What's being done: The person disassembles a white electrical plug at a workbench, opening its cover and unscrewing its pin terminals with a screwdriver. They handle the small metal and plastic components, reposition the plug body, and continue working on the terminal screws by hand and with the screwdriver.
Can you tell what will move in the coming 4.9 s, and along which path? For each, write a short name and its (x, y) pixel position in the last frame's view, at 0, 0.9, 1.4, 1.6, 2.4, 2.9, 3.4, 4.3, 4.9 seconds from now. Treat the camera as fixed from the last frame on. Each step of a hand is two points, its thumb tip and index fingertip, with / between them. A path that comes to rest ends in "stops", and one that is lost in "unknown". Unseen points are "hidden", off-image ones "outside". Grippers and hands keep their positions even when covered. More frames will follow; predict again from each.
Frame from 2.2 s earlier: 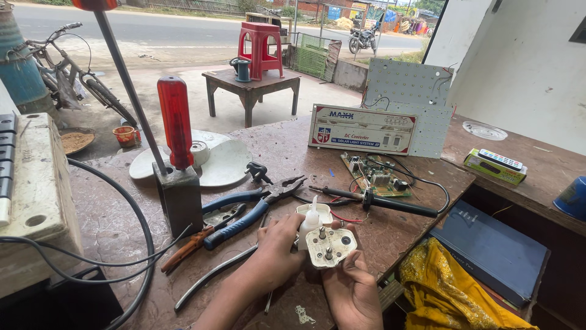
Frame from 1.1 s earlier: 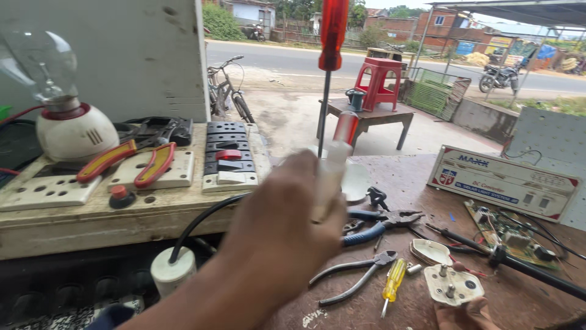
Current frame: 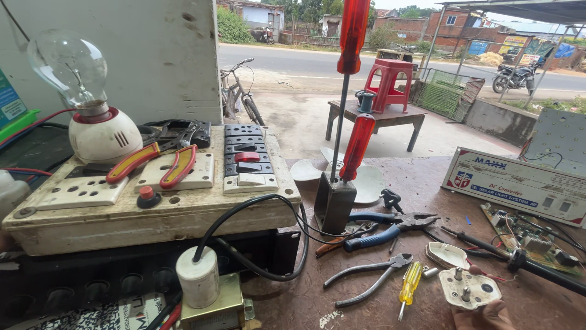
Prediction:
white plug base with metal pins: hidden (478, 295) (474, 295) (468, 293) (472, 296) (461, 309) (455, 307) (447, 308) (446, 304)

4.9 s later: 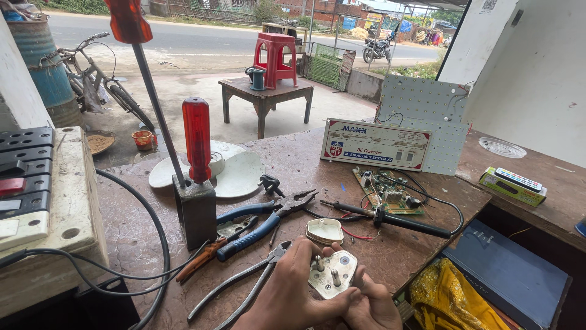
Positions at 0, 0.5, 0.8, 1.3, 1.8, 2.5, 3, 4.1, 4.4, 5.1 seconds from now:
white plug base with metal pins: (333, 273) (336, 279) (338, 281) (338, 283) (336, 285) (336, 285) (336, 285) (331, 280) (299, 248) (299, 246)
left hand: (352, 296)/(326, 254) (352, 301)/(328, 260) (352, 300)/(326, 264) (346, 300)/(326, 264) (344, 298)/(325, 265) (343, 300)/(327, 263) (345, 302)/(328, 262) (346, 293)/(327, 253) (321, 256)/(294, 233) (320, 253)/(292, 231)
right hand: (365, 262)/(335, 248) (359, 276)/(336, 255) (357, 281)/(336, 257) (359, 279)/(336, 252) (359, 282)/(335, 250) (362, 279)/(342, 244) (363, 281)/(344, 243) (355, 276)/(353, 250) (330, 279)/(341, 261) (308, 270)/(317, 248)

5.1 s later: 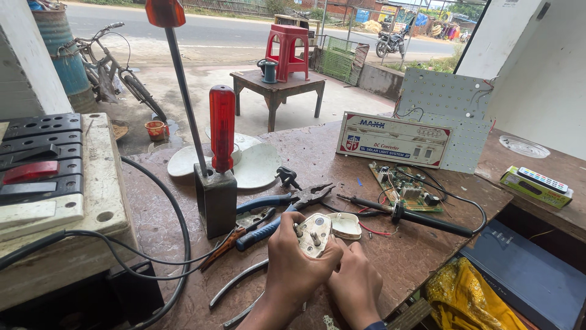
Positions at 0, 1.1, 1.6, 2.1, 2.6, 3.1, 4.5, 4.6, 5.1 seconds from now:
left hand: (334, 242)/(306, 219) (335, 243)/(308, 221) (336, 242)/(307, 221) (336, 244)/(308, 222) (337, 244)/(309, 222) (339, 246)/(311, 222) (340, 248)/(313, 226) stops
right hand: (321, 259)/(329, 238) (327, 263)/(334, 246) (333, 265)/(336, 246) (335, 263)/(339, 243) (337, 261)/(343, 234) (339, 261)/(342, 241) (341, 252)/(349, 240) (342, 252)/(349, 241) (350, 246)/(360, 237)

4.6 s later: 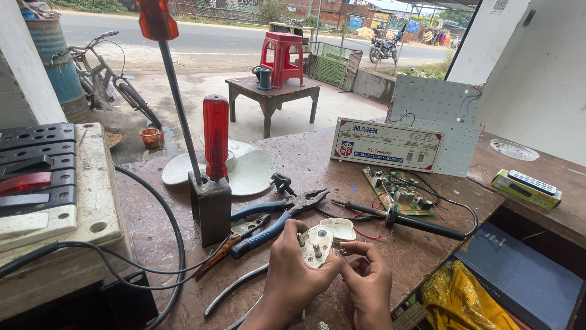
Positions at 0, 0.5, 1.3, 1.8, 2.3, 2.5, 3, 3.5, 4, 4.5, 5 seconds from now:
left hand: (336, 254)/(308, 232) (338, 256)/(310, 232) (343, 263)/(316, 234) stops
right hand: (337, 257)/(345, 246) (345, 251)/(355, 242) (351, 249)/(352, 247) (353, 253)/(347, 248) (351, 256)/(346, 248) (347, 257)/(345, 248) (344, 259)/(344, 247) (350, 255)/(350, 249) (351, 254)/(349, 246) (349, 251)/(346, 243) (345, 250)/(346, 241)

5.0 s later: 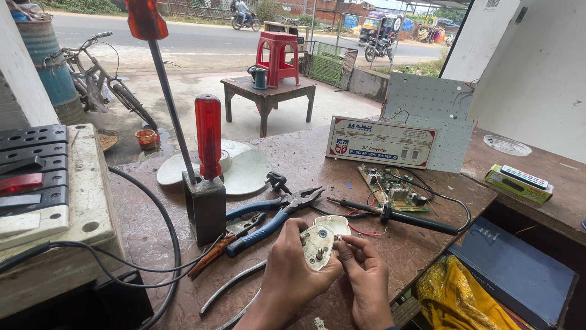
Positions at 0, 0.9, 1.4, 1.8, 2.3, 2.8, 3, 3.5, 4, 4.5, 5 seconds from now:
small metal terminal piece: (338, 238) (337, 246) (334, 248) (334, 248) (334, 247) (335, 248) (335, 248) (341, 244) (347, 244) (336, 250) (343, 250)
left hand: (334, 257)/(307, 228) (335, 261)/(310, 233) (336, 257)/(309, 235) (334, 256)/(309, 235) (335, 258)/(308, 236) (334, 259)/(308, 236) (336, 259)/(308, 237) (335, 253)/(304, 226) (320, 254)/(308, 217) (308, 262)/(330, 230) (308, 267)/(327, 230)

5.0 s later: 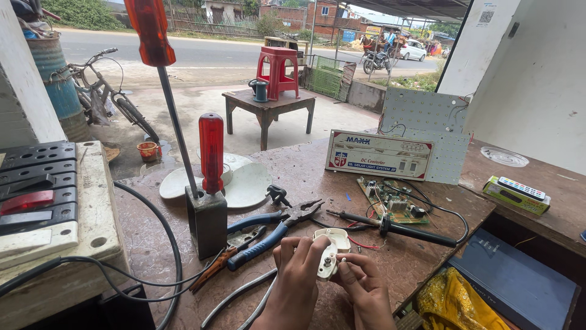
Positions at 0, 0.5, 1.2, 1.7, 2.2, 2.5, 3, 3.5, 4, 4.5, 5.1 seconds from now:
small metal terminal piece: (342, 260) (338, 263) (343, 264) (344, 264) (341, 264) (337, 267) (337, 269) (335, 272) (336, 271) (336, 270) (341, 264)
left hand: (308, 278)/(326, 240) (306, 274)/(317, 237) (314, 271)/(325, 245) (315, 274)/(329, 241) (321, 255)/(316, 240) (317, 252)/(314, 247) (319, 254)/(315, 250) (315, 252)/(315, 253) (318, 253)/(317, 254) (316, 254)/(315, 254) (322, 256)/(315, 250)
right hand: (344, 266)/(341, 256) (340, 270)/(337, 259) (345, 271)/(345, 261) (348, 270)/(349, 262) (345, 270)/(347, 262) (340, 273)/(342, 266) (338, 275)/(340, 267) (338, 277)/(339, 271) (338, 276)/(340, 270) (338, 275)/(338, 267) (344, 270)/(342, 262)

